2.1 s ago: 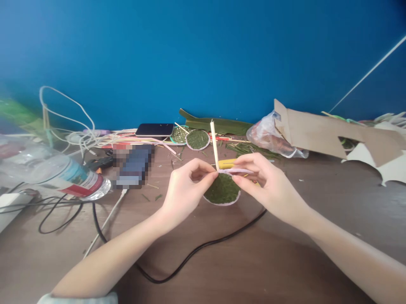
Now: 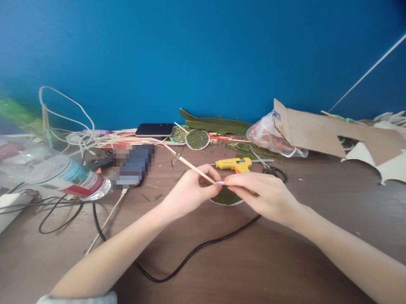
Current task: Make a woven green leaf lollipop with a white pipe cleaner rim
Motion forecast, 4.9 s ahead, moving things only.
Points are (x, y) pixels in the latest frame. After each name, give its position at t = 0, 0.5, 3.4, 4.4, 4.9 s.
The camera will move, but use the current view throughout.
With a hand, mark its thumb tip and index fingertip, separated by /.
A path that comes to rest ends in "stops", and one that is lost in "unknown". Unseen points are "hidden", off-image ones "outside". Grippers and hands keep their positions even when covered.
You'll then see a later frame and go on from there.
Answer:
woven green leaf lollipop with white rim and stick: (226, 193) (223, 191) (212, 177) (231, 181) (232, 180)
black-handled scissors: (266, 166) hidden (269, 178) (253, 161) (256, 159)
left hand: (224, 185)/(218, 186) (219, 181)/(212, 183) (208, 169)/(204, 174) (225, 184)/(220, 181) (225, 185)/(223, 184)
right hand: (233, 187)/(225, 189) (247, 165)/(238, 156) (260, 187)/(255, 174) (241, 183)/(246, 178) (242, 182)/(248, 176)

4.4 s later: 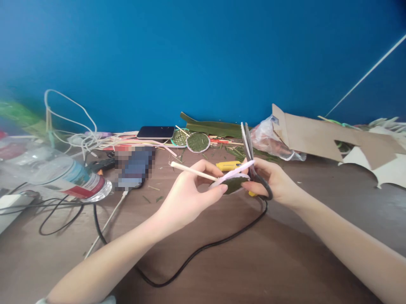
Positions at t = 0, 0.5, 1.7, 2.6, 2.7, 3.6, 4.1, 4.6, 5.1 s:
woven green leaf lollipop with white rim and stick: (231, 183) (232, 182) (223, 170) (207, 154) (208, 155) (215, 158) (218, 160) stops
black-handled scissors: (252, 164) (255, 161) (258, 154) (235, 176) (237, 176) (231, 180) stops
left hand: (225, 185)/(221, 183) (225, 187)/(223, 186) (212, 165)/(211, 173) (203, 160)/(202, 162) (204, 160)/(202, 160) (211, 167)/(207, 166) stops
right hand: (241, 185)/(245, 180) (242, 184)/(248, 178) (247, 169)/(249, 160) (239, 186)/(236, 181) (240, 186)/(237, 180) (245, 186)/(236, 182) (249, 186)/(240, 187) (251, 187)/(240, 188) (247, 184)/(239, 181)

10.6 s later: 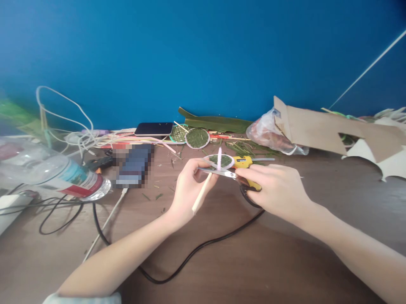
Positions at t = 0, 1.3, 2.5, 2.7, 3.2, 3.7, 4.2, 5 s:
woven green leaf lollipop with white rim and stick: (221, 161) (222, 164) (222, 164) (223, 164) (223, 164) (223, 164) (221, 162) (209, 152)
black-handled scissors: (236, 177) (235, 177) (236, 177) (236, 177) (236, 177) (236, 178) (243, 159) (250, 166)
left hand: (220, 172)/(211, 169) (220, 174)/(213, 172) (223, 173)/(215, 172) (224, 174)/(215, 173) (222, 175)/(216, 170) (221, 175)/(215, 172) (221, 171)/(213, 167) (202, 156)/(200, 155)
right hand: (253, 179)/(241, 180) (251, 182)/(240, 181) (251, 182)/(240, 182) (253, 183)/(241, 182) (255, 182)/(240, 183) (252, 184)/(239, 185) (243, 171)/(240, 163) (256, 178)/(251, 166)

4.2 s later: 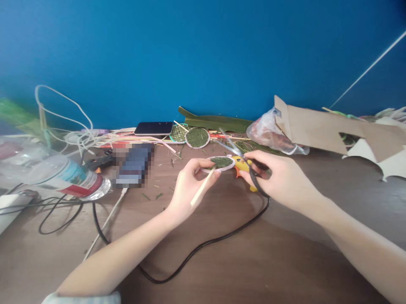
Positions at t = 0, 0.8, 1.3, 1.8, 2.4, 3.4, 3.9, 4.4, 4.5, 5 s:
woven green leaf lollipop with white rim and stick: (221, 162) (209, 152) (214, 164) (221, 184) (227, 194) (229, 196) (229, 193) (229, 167) (230, 166) (233, 159)
black-handled scissors: (244, 159) (250, 166) (234, 193) (222, 198) hidden hidden hidden (221, 195) stops
left hand: (221, 171)/(213, 166) (201, 156)/(200, 155) (207, 156)/(206, 158) (220, 165)/(215, 173) (228, 176)/(222, 186) (228, 175)/(223, 188) (228, 177)/(224, 185) (220, 178)/(223, 163) (216, 176)/(222, 161) (211, 160)/(207, 166)
right hand: (243, 171)/(241, 163) (256, 178)/(251, 165) (246, 201)/(239, 198) (235, 193)/(227, 200) (237, 187)/(228, 175) (237, 188)/(235, 181) (239, 186)/(237, 182) (248, 173)/(240, 178) (248, 172)/(241, 178) (249, 172)/(244, 180)

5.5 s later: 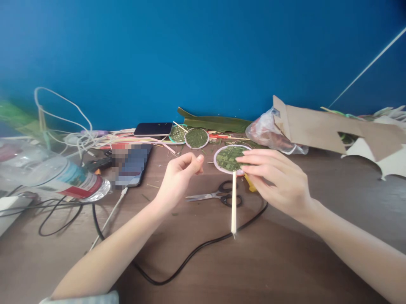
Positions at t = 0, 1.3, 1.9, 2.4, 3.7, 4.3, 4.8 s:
woven green leaf lollipop with white rim and stick: (233, 159) (237, 155) (238, 153) (234, 157) (223, 163) stops
left hand: (203, 157)/(196, 177) (207, 164)/(209, 161) (190, 161)/(196, 160) (193, 162)/(197, 162) (226, 174)/(223, 170) stops
right hand: (248, 171)/(243, 177) (251, 164)/(245, 171) (252, 165)/(247, 171) (248, 170)/(245, 177) (240, 181)/(237, 183) stops

